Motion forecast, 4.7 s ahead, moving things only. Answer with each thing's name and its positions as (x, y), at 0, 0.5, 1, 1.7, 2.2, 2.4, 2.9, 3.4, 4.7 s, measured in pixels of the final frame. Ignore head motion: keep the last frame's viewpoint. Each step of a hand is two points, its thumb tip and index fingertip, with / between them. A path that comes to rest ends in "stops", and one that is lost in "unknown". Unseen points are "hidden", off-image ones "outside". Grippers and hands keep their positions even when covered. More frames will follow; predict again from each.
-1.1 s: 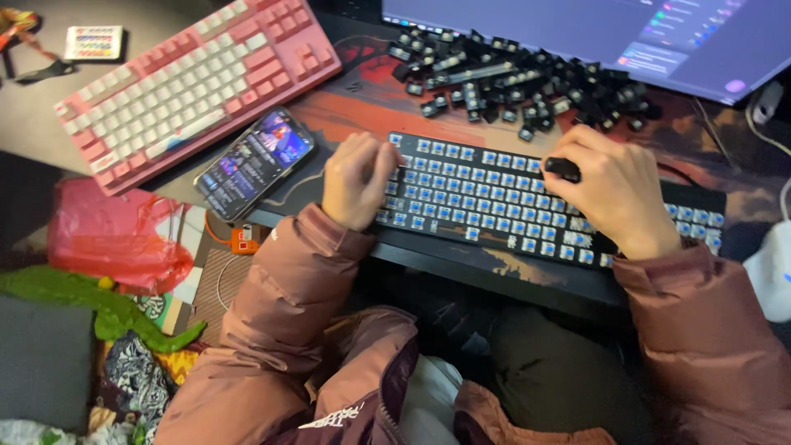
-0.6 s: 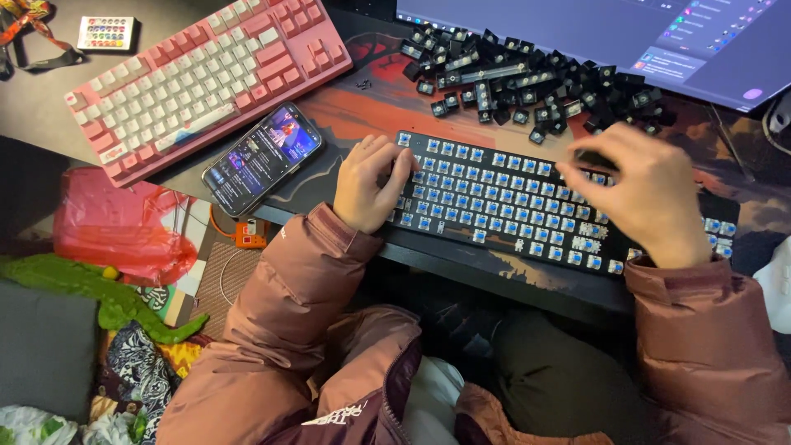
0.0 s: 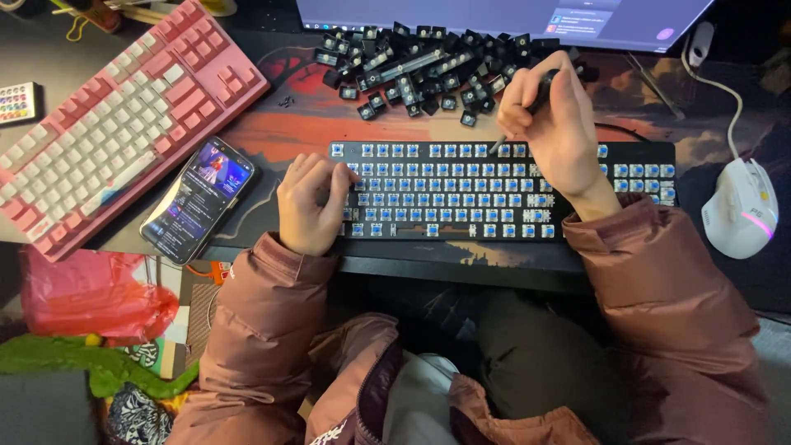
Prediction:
black-handled screwdriver: (528, 110) (528, 111) (529, 112) (515, 130) (521, 112) (529, 108) (536, 107) (529, 113) (524, 116)
left hand: (342, 165)/(352, 185) (343, 164)/(353, 185) (344, 163)/(354, 184) (401, 167)/(402, 180) (546, 114)/(535, 40) (544, 111)/(541, 44) (539, 135)/(533, 87) (524, 139)/(527, 115) (517, 133)/(523, 113)
right hand: (556, 76)/(531, 101) (552, 81)/(528, 105) (548, 83)/(526, 106) (513, 101)/(488, 106) (534, 68)/(533, 68) (534, 75)/(542, 70) (528, 106)/(536, 92) (539, 115)/(527, 97) (545, 107)/(524, 95)

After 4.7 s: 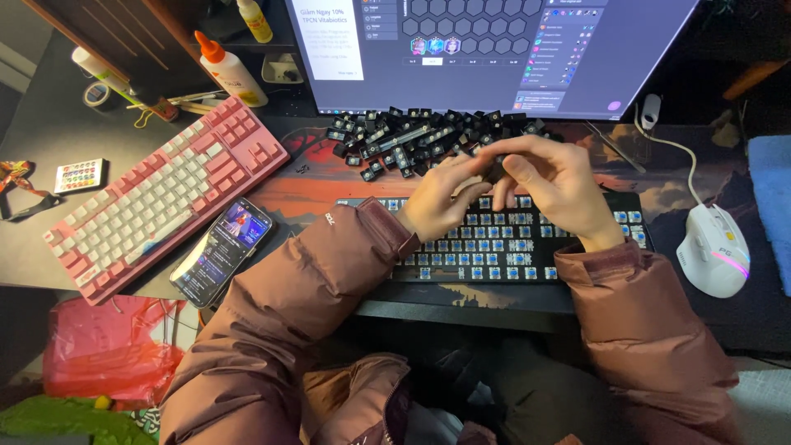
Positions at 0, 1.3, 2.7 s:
black-handled screwdriver: (491, 173) (476, 171) (473, 174)
left hand: (490, 188)/(493, 171) (487, 174)/(495, 160) (483, 178)/(475, 159)
right hand: (501, 164)/(485, 157) (701, 253)/(710, 219) (695, 254)/(703, 224)

